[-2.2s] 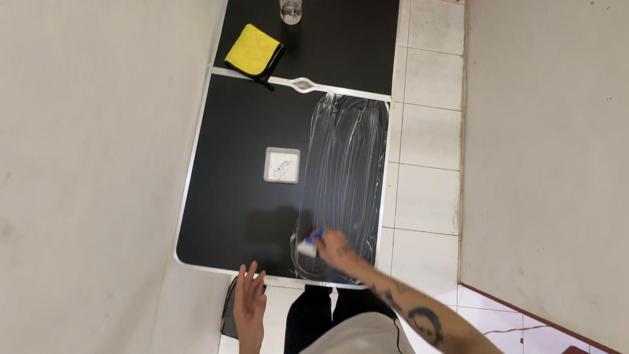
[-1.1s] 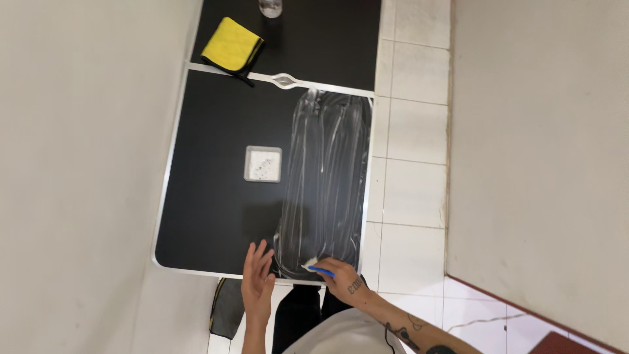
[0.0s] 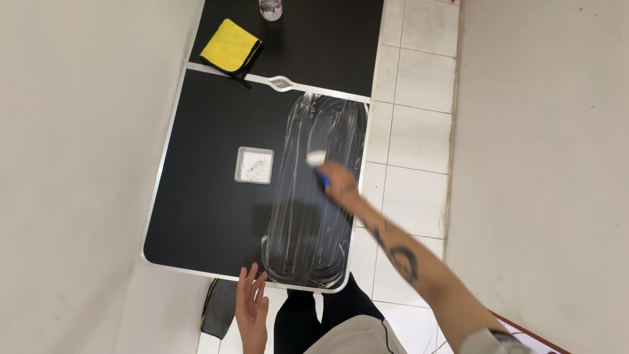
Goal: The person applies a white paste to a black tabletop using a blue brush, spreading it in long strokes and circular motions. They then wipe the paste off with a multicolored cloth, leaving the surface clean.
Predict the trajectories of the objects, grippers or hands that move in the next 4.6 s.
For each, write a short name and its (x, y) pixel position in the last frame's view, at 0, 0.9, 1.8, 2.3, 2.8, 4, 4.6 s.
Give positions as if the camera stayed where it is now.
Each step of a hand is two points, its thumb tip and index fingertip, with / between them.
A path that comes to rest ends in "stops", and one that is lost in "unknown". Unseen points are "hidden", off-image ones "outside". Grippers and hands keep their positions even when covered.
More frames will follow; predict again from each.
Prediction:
blue paintbrush with white bristles: (321, 172) (359, 114) (340, 270) (349, 167) (336, 257) (293, 223) (278, 268)
left hand: (264, 295)/(244, 268) (301, 275)/(281, 249) (300, 281)/(279, 254) (284, 312)/(264, 283) (274, 318)/(256, 286) outside/(224, 343) outside/(219, 350)
right hand: (328, 180)/(319, 169) (360, 114)/(358, 113) (341, 270)/(336, 265) (350, 169)/(349, 166) (338, 261)/(332, 249) (292, 223)/(294, 217) (278, 270)/(277, 265)

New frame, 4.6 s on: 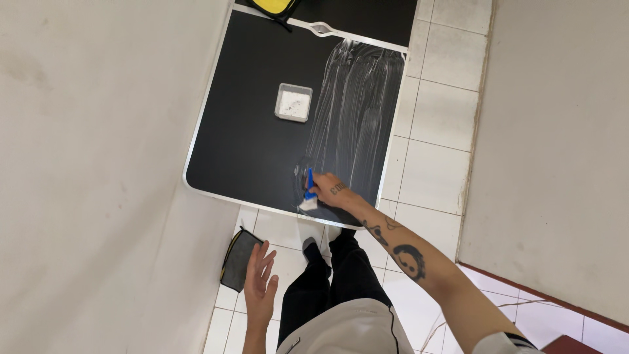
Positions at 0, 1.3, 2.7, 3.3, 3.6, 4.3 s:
blue paintbrush with white bristles: (310, 189) (367, 192) (314, 83) (323, 75) (324, 80) (332, 77)
left hand: (276, 275)/(258, 244) (284, 265)/(268, 233) (295, 144)/(270, 125) (322, 98)/(278, 76) (317, 99)/(281, 79) (316, 101)/(281, 81)
right hand: (310, 190)/(309, 186) (369, 192)/(368, 187) (317, 87)/(313, 80) (332, 85)/(323, 75) (334, 88)/(326, 80) (344, 84)/(333, 77)

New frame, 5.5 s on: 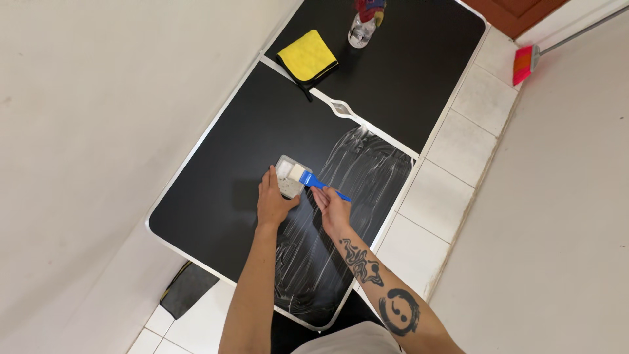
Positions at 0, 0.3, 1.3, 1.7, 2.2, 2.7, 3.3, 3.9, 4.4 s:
blue paintbrush with white bristles: (316, 182) (316, 185) (320, 189) (333, 194) (375, 185) (354, 150) (288, 285) (334, 170) (300, 228)
left hand: (298, 198)/(270, 166) (298, 196)/(269, 164) (298, 197)/(270, 164) (298, 196)/(270, 163) (294, 194)/(266, 160) (274, 235)/(243, 208) (247, 284)/(226, 253) (240, 313)/(227, 277) (244, 293)/(243, 262)
right hand: (326, 187)/(324, 188) (325, 190)/(323, 191) (329, 192)/(326, 194) (343, 198)/(340, 199) (381, 186)/(381, 180) (354, 158)/(350, 147) (293, 288)/(289, 281) (338, 168)/(336, 163) (304, 237)/(299, 225)

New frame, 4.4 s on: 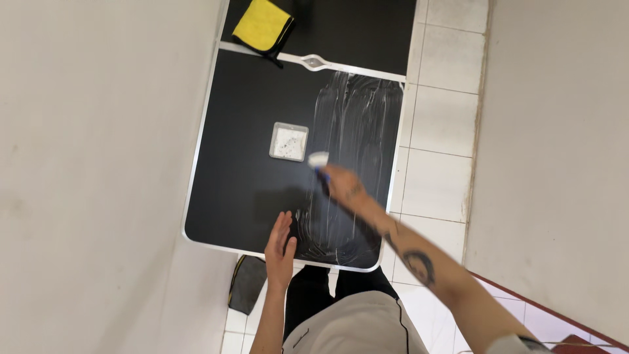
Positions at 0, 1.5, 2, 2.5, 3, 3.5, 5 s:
blue paintbrush with white bristles: (322, 171) (331, 239) (336, 199) (338, 80) (320, 185) (338, 213) (351, 206)
left hand: (294, 240)/(283, 213) (278, 264)/(267, 238) (284, 253)/(273, 226) (296, 233)/(279, 208) (292, 239)/(278, 210) (277, 241)/(265, 213) (325, 190)/(308, 169)
right hand: (329, 178)/(320, 169) (337, 246)/(328, 236) (340, 191)/(338, 191) (343, 80)/(340, 77) (332, 198)/(320, 186) (342, 206)/(338, 205) (354, 200)/(349, 201)

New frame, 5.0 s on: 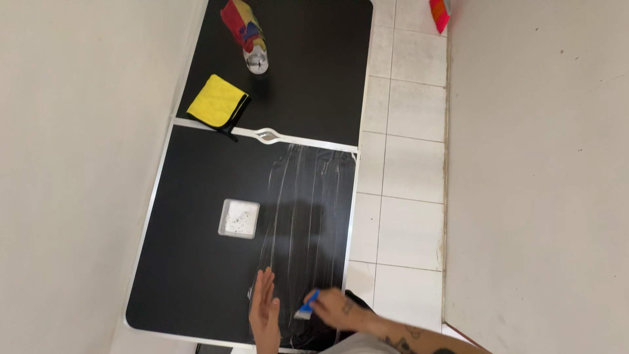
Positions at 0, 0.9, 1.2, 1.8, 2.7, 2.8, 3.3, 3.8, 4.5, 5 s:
blue paintbrush with white bristles: (309, 304) (320, 190) (317, 316) (342, 171) (327, 320) (329, 297) (352, 139) (334, 258) (336, 168) (339, 243)
left hand: (276, 297)/(260, 272) (278, 306)/(260, 281) (277, 317)/(260, 289) (267, 340)/(251, 312) (289, 324)/(277, 293) (289, 322)/(276, 292) (295, 301)/(278, 278) (291, 303)/(274, 277) (276, 337)/(259, 309) (272, 347)/(255, 318)
right hand: (311, 299)/(307, 297) (327, 200)/(317, 191) (326, 324)/(313, 316) (347, 171)/(342, 169) (333, 318)/(325, 314) (334, 291)/(327, 289) (356, 143)/(351, 138) (344, 265)/(331, 259) (340, 166)/(337, 164) (342, 258)/(337, 244)

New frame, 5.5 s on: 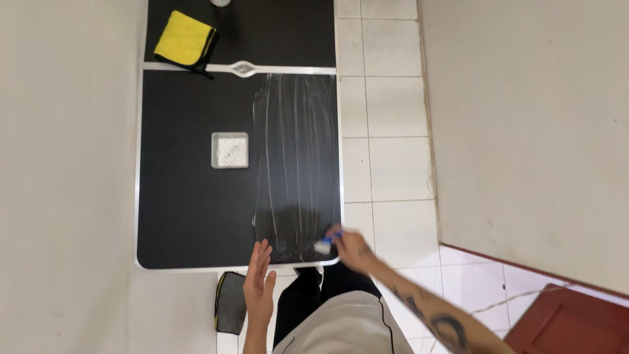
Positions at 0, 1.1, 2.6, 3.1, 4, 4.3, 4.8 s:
blue paintbrush with white bristles: (329, 240) (337, 257) (295, 266) (295, 211) (264, 215) (257, 213) (270, 300)
left hand: (273, 269)/(258, 241) (274, 282)/(261, 252) (255, 319)/(238, 291) (250, 322)/(231, 295) (233, 344)/(212, 318) (234, 348)/(213, 322) (236, 349)/(215, 322)
right hand: (335, 236)/(329, 234) (342, 263)/(333, 251) (300, 266)/(295, 262) (299, 213)/(290, 206) (266, 211)/(262, 209) (262, 218)/(253, 214) (273, 301)/(265, 296)

